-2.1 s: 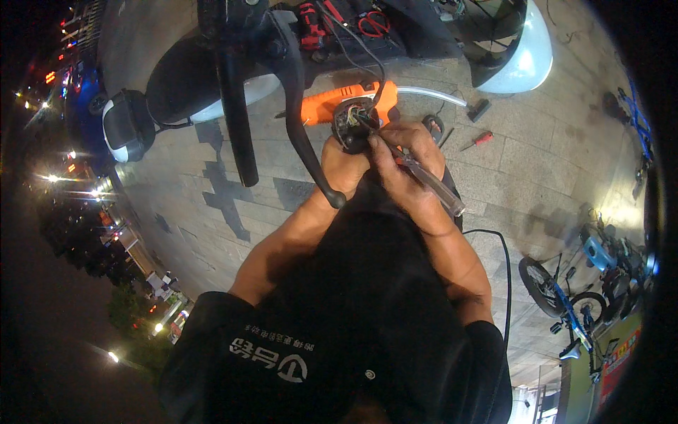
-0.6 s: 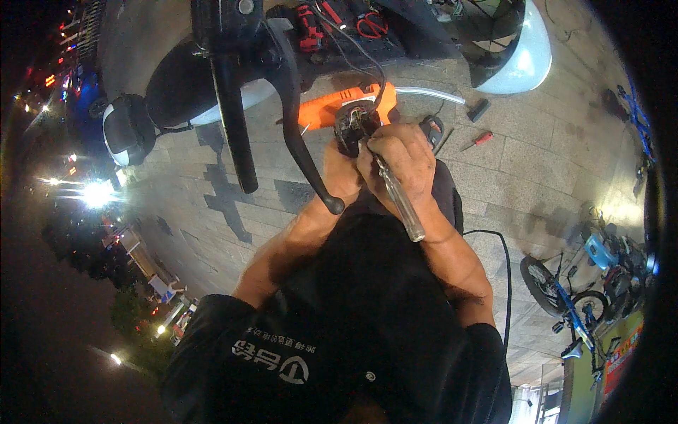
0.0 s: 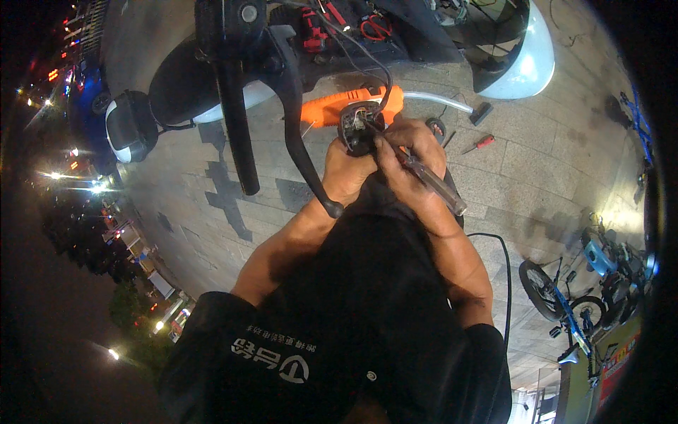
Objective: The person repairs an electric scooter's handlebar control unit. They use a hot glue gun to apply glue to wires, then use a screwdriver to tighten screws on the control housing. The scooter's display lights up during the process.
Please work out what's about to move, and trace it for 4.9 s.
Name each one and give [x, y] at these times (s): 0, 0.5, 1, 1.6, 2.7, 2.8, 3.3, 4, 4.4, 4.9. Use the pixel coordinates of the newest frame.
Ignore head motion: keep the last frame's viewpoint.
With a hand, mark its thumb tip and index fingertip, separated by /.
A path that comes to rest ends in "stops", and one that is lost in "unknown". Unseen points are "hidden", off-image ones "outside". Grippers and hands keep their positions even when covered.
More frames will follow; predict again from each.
black throttle grip with wired control housing: [360, 126] [361, 126] [359, 130] [345, 137] [342, 136] [345, 138] [352, 134] [347, 134] [342, 136] [349, 134]
orange hot glue gun: [377, 103] [377, 103] [377, 103] [377, 103] [371, 100] [373, 106] [456, 146] [408, 257] [406, 251] [424, 210]
clear-handled screwdriver: [424, 174] [435, 159] [438, 154] [546, 189] hidden hidden hidden hidden hidden hidden
left hand: [389, 151]/[383, 126] [384, 156]/[382, 128] [383, 158]/[382, 130] [369, 163]/[364, 131] [359, 165]/[359, 130] [361, 165]/[360, 131] [370, 161]/[367, 132] stops
right hand: [379, 142]/[391, 140] [387, 138]/[397, 137] [387, 137]/[396, 134] [521, 157]/[520, 158] [394, 132]/[366, 124] [386, 128]/[362, 123] [479, 156]/[461, 148] [443, 219]/[446, 177] [441, 192]/[433, 172] [453, 170]/[444, 158]

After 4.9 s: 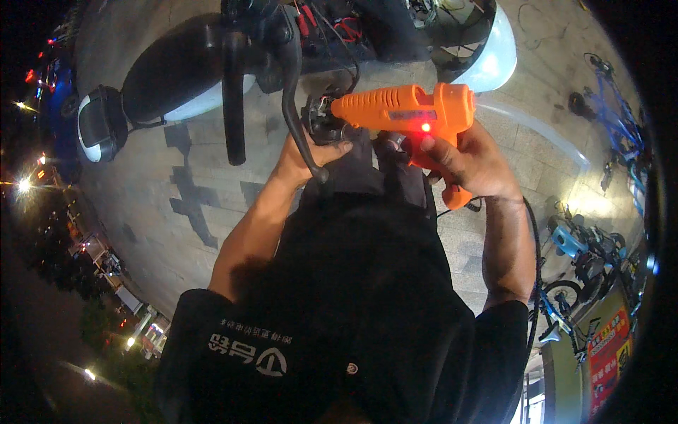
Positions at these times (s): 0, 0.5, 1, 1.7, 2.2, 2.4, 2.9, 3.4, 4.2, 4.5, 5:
orange hot glue gun: [420, 114] [402, 94] [391, 95] [400, 93] [407, 101] [403, 105] [398, 103] [401, 103] [408, 113] [406, 117] [399, 116]
right hand: [425, 138]/[415, 131] [429, 120]/[420, 99] [423, 116]/[417, 104] [432, 114]/[426, 106] [433, 118]/[427, 107] [431, 122]/[425, 110] [432, 123]/[425, 106] [431, 122]/[425, 106] [435, 130]/[429, 113] [432, 128]/[426, 113] [429, 128]/[424, 115]

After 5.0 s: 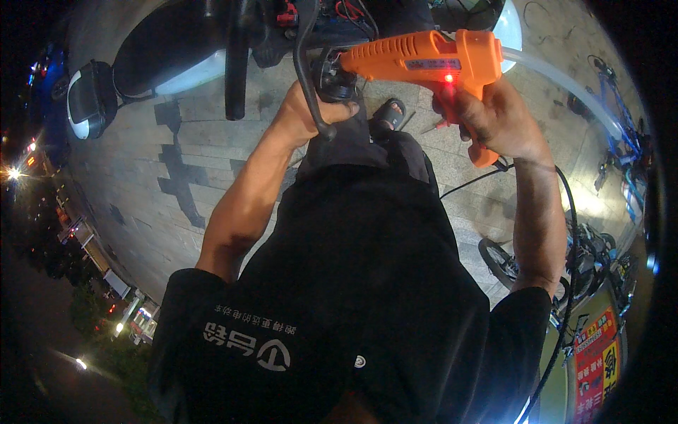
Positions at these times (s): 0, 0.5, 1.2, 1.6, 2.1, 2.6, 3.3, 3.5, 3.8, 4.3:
black throttle grip with wired control housing: [335, 77] [336, 77] [340, 76] [343, 76] [345, 77] [342, 77] [312, 84] [310, 79] [290, 85] hidden
orange hot glue gun: [440, 63] [442, 62] [468, 92] [504, 125] [568, 207] [556, 230] [500, 194] [489, 180] [479, 165] [490, 141]
left hand: [353, 109]/[351, 90] [353, 109]/[351, 87] [360, 111]/[359, 89] [362, 110]/[359, 93] [363, 113]/[360, 91] [359, 110]/[361, 98] [327, 106]/[328, 78] [321, 98]/[318, 73] [297, 100]/[294, 72] [212, 92]/[186, 78]
right hand: [449, 94]/[440, 84] [449, 94]/[441, 81] [477, 121]/[465, 100] [526, 162]/[500, 114] [569, 219]/[577, 166] [558, 242]/[570, 226] [502, 195]/[500, 187] [489, 183]/[485, 176] [475, 167]/[475, 164] [480, 139]/[483, 142]

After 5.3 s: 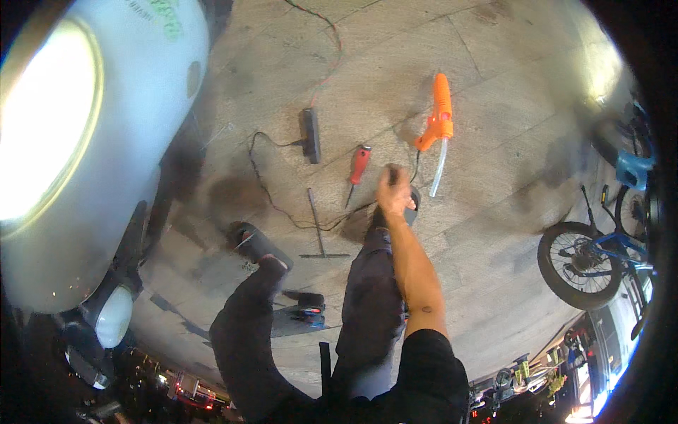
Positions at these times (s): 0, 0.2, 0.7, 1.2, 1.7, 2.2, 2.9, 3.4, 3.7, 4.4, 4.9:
black throttle grip with wired control housing: hidden [102, 416] [107, 420] outside outside outside [104, 416] [94, 412] [94, 408] [85, 406] [85, 405]
black power strip: [310, 135] [310, 135] [324, 120] [330, 128] [320, 129] stops
small black housing cover: hidden hidden hidden hidden hidden outside outside [118, 411] [98, 409] [89, 418] [84, 415]
left hand: [92, 416]/[84, 401] outside/[84, 409] outside/[89, 411] outside/[93, 416] outside/[100, 413] outside/[109, 422] outside/[100, 412] outside/[94, 405] outside/[88, 394] [102, 421]/[75, 393] [102, 421]/[74, 391]
right hand: [386, 169]/[393, 165] [313, 167]/[312, 156] [320, 141]/[324, 136] [337, 139]/[336, 133] [356, 168]/[372, 149] outside outside [113, 414]/[109, 396] [90, 405]/[95, 400] [87, 417]/[84, 412] [85, 414]/[82, 409]

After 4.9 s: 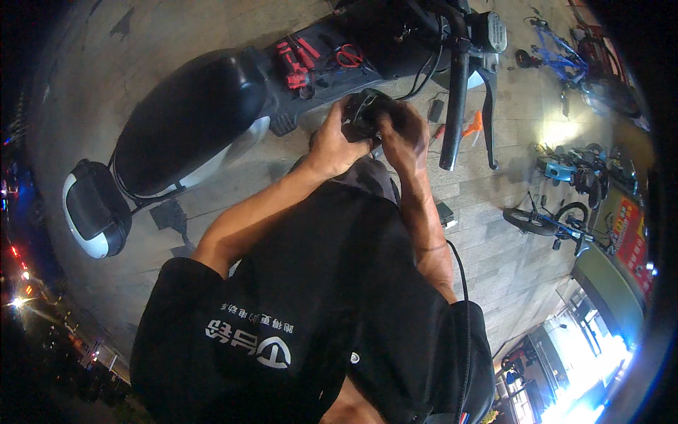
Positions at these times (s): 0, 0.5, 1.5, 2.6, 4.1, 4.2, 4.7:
black throttle grip with wired control housing: [363, 116] [367, 115] [377, 115] [395, 126] [387, 125] stops
small black housing cover: [390, 112] [408, 136] [398, 124] hidden hidden hidden hidden
left hand: [374, 141]/[357, 99] [379, 143]/[359, 101] [384, 140]/[373, 100] [410, 149]/[379, 109] [407, 150]/[379, 110] [407, 150]/[378, 109] [411, 151]/[383, 112]
right hand: [381, 115]/[383, 109] [419, 120]/[412, 126] [402, 119]/[395, 125] [406, 118]/[404, 103] [401, 117]/[389, 98] [403, 117]/[392, 96] [401, 113]/[392, 103]

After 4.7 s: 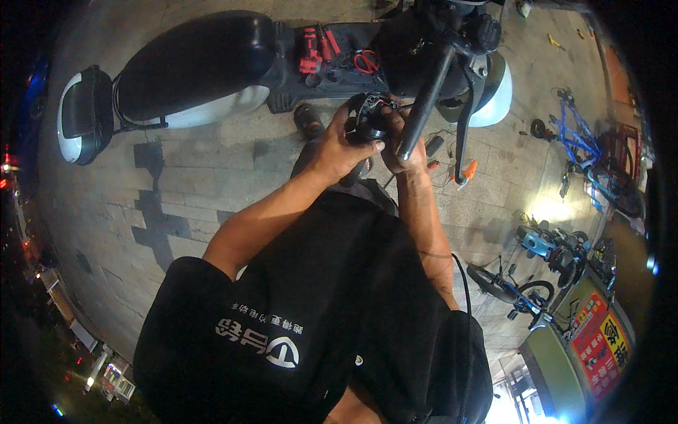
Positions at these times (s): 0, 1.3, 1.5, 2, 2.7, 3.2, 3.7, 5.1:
black throttle grip with wired control housing: [368, 119] [368, 104] [378, 98] [390, 92] [370, 92] [338, 78] [347, 74] [357, 72]
small black housing cover: hidden [363, 112] [359, 85] hidden hidden hidden hidden hidden
small metal clamp ring: hidden hidden hidden hidden hidden [360, 113] [376, 83] hidden
left hand: [381, 147]/[367, 102] [354, 121]/[386, 91] [355, 111]/[395, 87] [364, 105]/[403, 85] [355, 108]/[376, 77] [332, 96]/[346, 65] [334, 91]/[361, 59] [346, 94]/[370, 67]
right hand: [385, 109]/[380, 99] [357, 107]/[357, 110] [356, 79]/[360, 81] [351, 73]/[357, 74] [369, 128]/[369, 131] [366, 115]/[369, 113] [368, 97]/[381, 82] [364, 104]/[377, 69]

